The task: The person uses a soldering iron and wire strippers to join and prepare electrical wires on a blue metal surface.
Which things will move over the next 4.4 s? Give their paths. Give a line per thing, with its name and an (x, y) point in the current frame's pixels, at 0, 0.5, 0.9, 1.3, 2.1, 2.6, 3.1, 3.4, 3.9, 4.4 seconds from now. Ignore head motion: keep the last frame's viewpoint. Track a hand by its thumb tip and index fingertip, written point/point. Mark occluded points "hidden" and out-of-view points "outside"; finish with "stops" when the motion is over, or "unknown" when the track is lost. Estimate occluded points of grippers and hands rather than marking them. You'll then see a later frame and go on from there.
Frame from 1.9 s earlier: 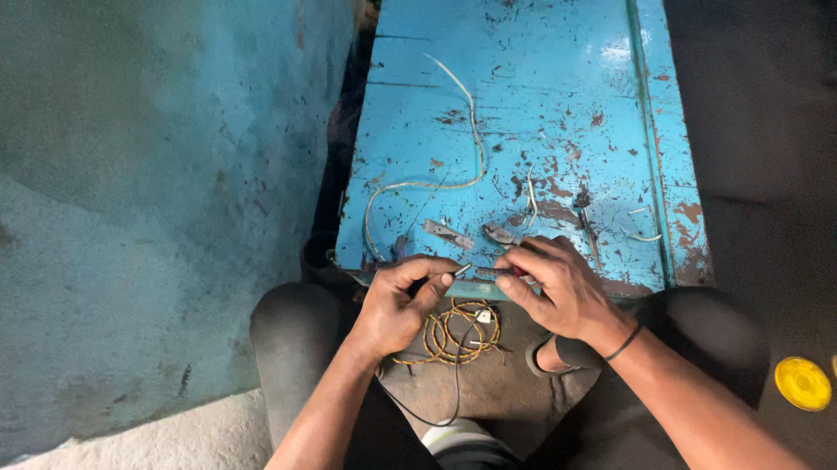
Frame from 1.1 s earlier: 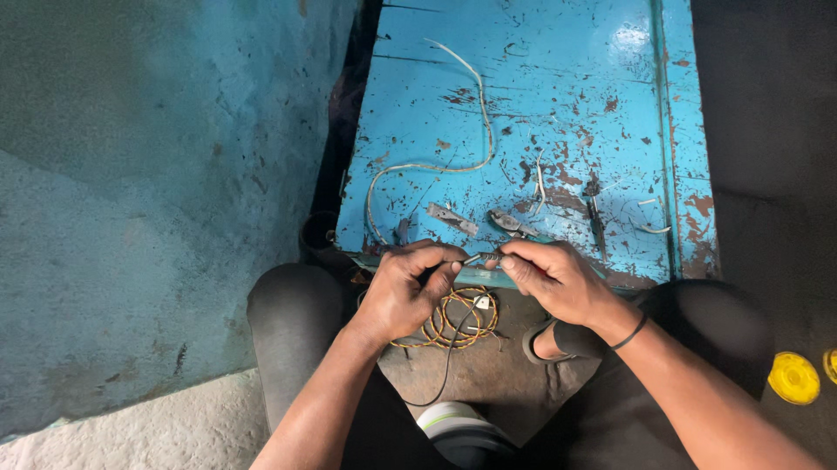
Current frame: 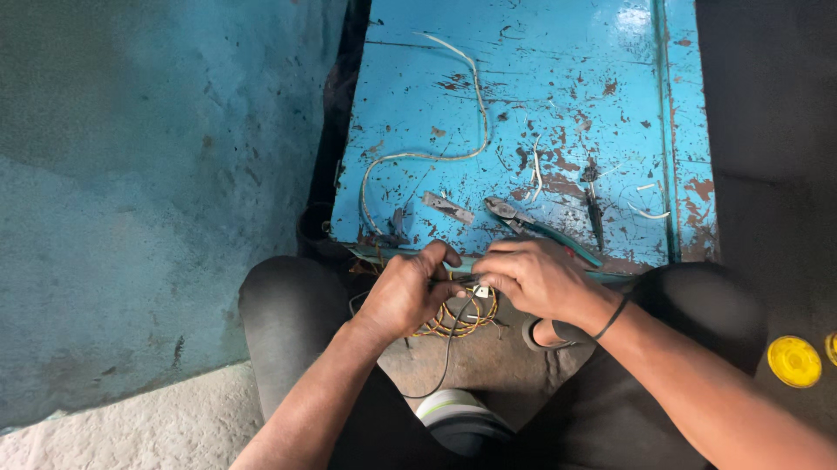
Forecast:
red soldering iron handle: hidden hidden hidden hidden (530, 326) (489, 269) (490, 269) (491, 269) (471, 246) (461, 257)
gray ribbed strain relief sleeve: (466, 278) (476, 265) (466, 277) (463, 288) (461, 288) (466, 272) (459, 285) (464, 277) (475, 263) (486, 248)
left hand: (458, 290)/(452, 267) (449, 274)/(450, 271) (449, 278)/(443, 287) (449, 283)/(451, 288) (445, 287)/(444, 289) (433, 272)/(435, 271) (450, 293)/(451, 291) (441, 267)/(439, 267) (426, 256)/(426, 259) (433, 273)/(444, 264)
right hand: (482, 282)/(480, 272) (497, 269)/(489, 258) (482, 288)/(481, 276) (475, 300)/(477, 288) (478, 282)/(472, 297) (485, 280)/(483, 264) (468, 293)/(473, 305) (492, 292)/(476, 260) (509, 259)/(498, 235) (484, 268)/(471, 240)

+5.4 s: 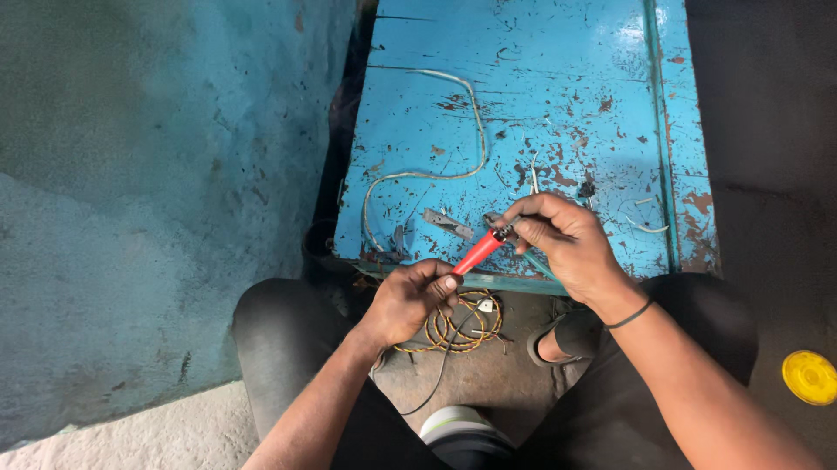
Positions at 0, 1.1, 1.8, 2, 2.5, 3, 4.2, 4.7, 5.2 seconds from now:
red soldering iron handle: (477, 253) (458, 290) (419, 289) (407, 289) (379, 288) hidden hidden (381, 309) (444, 287)
gray ribbed strain relief sleeve: (506, 231) (500, 232) (494, 248) (490, 257) (471, 272) (500, 267) (478, 282) (473, 284) (480, 269)
left hand: (455, 281)/(460, 285) (471, 271)/(474, 274) (454, 272)/(456, 274) (455, 271)/(455, 270) (449, 279)/(453, 274) (461, 297)/(463, 295) (448, 292)/(447, 289) (446, 296)/(449, 290) (447, 301)/(455, 248)
right hand: (518, 226)/(509, 220) (516, 212)/(509, 207) (499, 253)/(494, 240) (497, 267)/(495, 251) (482, 270)/(479, 277) (505, 272)/(498, 256) (495, 282)/(498, 266) (485, 275)/(486, 284) (492, 267)/(491, 259)

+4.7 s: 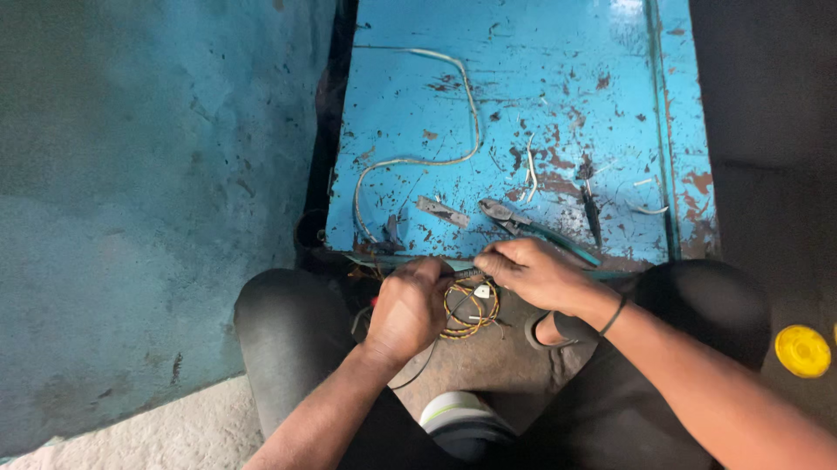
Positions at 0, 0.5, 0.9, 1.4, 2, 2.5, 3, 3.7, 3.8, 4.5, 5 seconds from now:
black electrical cable: (426, 363) (433, 361) (430, 362) (429, 357) (432, 356) (432, 360) (433, 359) (435, 364) (436, 361) (442, 372) (519, 253)
red soldering iron handle: (374, 302) (438, 277) (447, 281) (450, 264) (463, 264) (463, 255) (475, 244) (452, 290) (446, 300) (446, 311) (468, 335)
gray ribbed strain relief sleeve: (468, 273) (474, 257) (468, 270) (485, 240) (486, 253) (484, 241) hidden hidden hidden hidden hidden
left hand: (440, 286)/(443, 280) (441, 292)/(449, 237) (455, 291)/(456, 230) (453, 280)/(445, 268) (466, 282)/(466, 258) (464, 275)/(463, 254) (463, 270)/(455, 268) (469, 245)/(474, 266) (479, 259)/(473, 275) (481, 242)/(488, 269) (502, 267)/(503, 304)
right hand: (480, 264)/(482, 272) (487, 256)/(486, 247) (471, 275)/(463, 263) (507, 230)/(500, 218) (491, 257)/(488, 245) (494, 248)/(488, 235) (511, 223)/(508, 218) (493, 253)/(491, 250) (490, 256)/(490, 255) (495, 229)/(480, 242) (581, 159)/(584, 176)

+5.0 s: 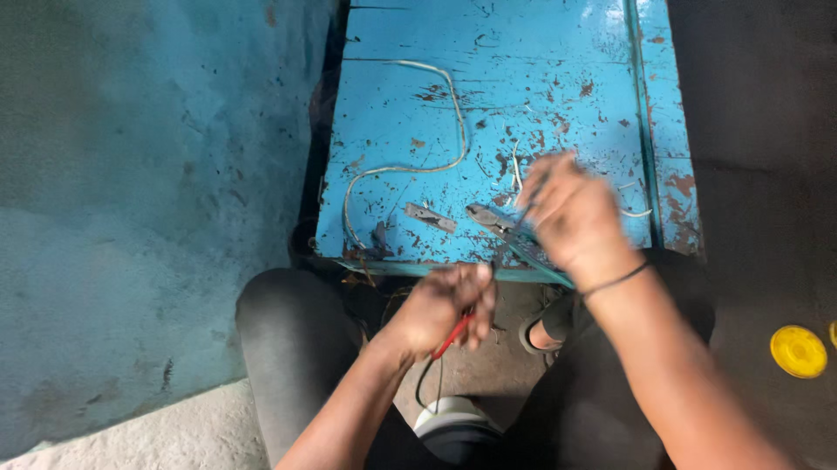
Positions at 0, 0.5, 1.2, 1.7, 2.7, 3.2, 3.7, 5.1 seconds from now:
black electrical cable: (500, 255) (506, 210) (513, 197) (525, 184) (547, 160) (548, 151) (528, 151) (524, 167)
red soldering iron handle: (451, 336) (435, 341) (451, 282) (469, 252) (473, 230) (490, 213) (478, 228) (471, 234)
left hand: (483, 268)/(486, 305) (457, 268)/(475, 296) (445, 290)/(450, 261) (448, 270)/(457, 283) (443, 262)/(447, 262) (442, 263)/(446, 268) (453, 266)/(456, 267) (452, 267)/(458, 277)
right hand: (558, 163)/(561, 179) (494, 231)/(482, 228) (481, 240)/(482, 233) (492, 229)/(483, 227) (503, 208)/(499, 187) (525, 190)/(541, 157) (502, 199)/(494, 178) (483, 219)/(469, 209)

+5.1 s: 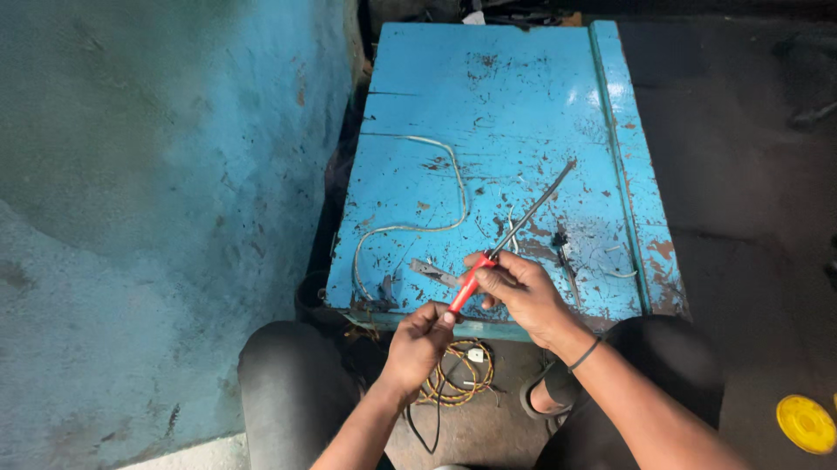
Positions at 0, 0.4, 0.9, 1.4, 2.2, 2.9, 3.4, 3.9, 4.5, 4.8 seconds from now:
black electrical cable: (517, 227) (520, 238) (519, 236) (515, 256) (435, 427) (384, 282) (472, 259) (462, 255) (455, 262) (457, 262)
red soldering iron handle: (471, 285) (468, 305) (470, 294) (462, 313) (409, 411) (361, 375) hidden hidden hidden hidden
small translucent plastic cable clip: hidden hidden hidden hidden hidden hidden hidden (506, 245) (469, 255) (465, 256)
left hand: (453, 315)/(459, 325) (458, 329)/(457, 324) (451, 320)/(457, 325) (444, 335)/(442, 334) (426, 325)/(428, 335) (383, 294)/(388, 283) (465, 269)/(476, 267) (457, 260)/(467, 263) (451, 268)/(461, 270) (452, 267)/(461, 268)
right hand: (482, 271)/(469, 262) (494, 262)/(485, 266) (497, 251)/(488, 255) (493, 270)/(482, 280) (423, 392)/(425, 390) (528, 249)/(520, 245) (613, 213)/(601, 193) (513, 261)/(504, 249) (480, 264)/(474, 250) (477, 262)/(470, 255)

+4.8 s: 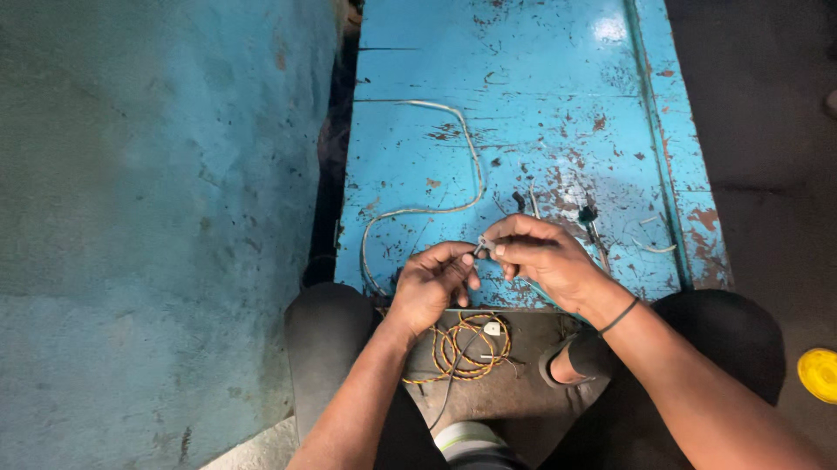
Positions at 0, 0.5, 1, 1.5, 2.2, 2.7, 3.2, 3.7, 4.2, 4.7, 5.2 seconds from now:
black electrical cable: (476, 252) (475, 257) (472, 253) (481, 255) (481, 256) (473, 254) (469, 255) (459, 271) (468, 255) (488, 242) (496, 271)
small translucent plastic cable clip: (485, 244) (493, 246) (495, 234) (490, 247) (488, 253) (478, 249) (469, 254) (460, 267) (470, 255) hidden hidden
left hand: (471, 259)/(481, 258) (471, 270)/(475, 267) (469, 267)/(473, 264) (476, 269)/(481, 262) (475, 267)/(478, 261) (469, 271)/(469, 250) (459, 253)/(460, 254) (455, 255)/(457, 253) (467, 255)/(465, 255) (479, 267)/(478, 258) (478, 275)/(474, 263)
right hand: (499, 251)/(491, 243) (510, 246)/(496, 240) (504, 230)/(493, 222) (497, 237)/(496, 236) (500, 244)/(491, 243) (494, 256)/(484, 245) (482, 258)/(474, 251) (473, 281)/(469, 272) (476, 255)/(474, 250) (524, 210)/(525, 213) (525, 302)/(511, 297)

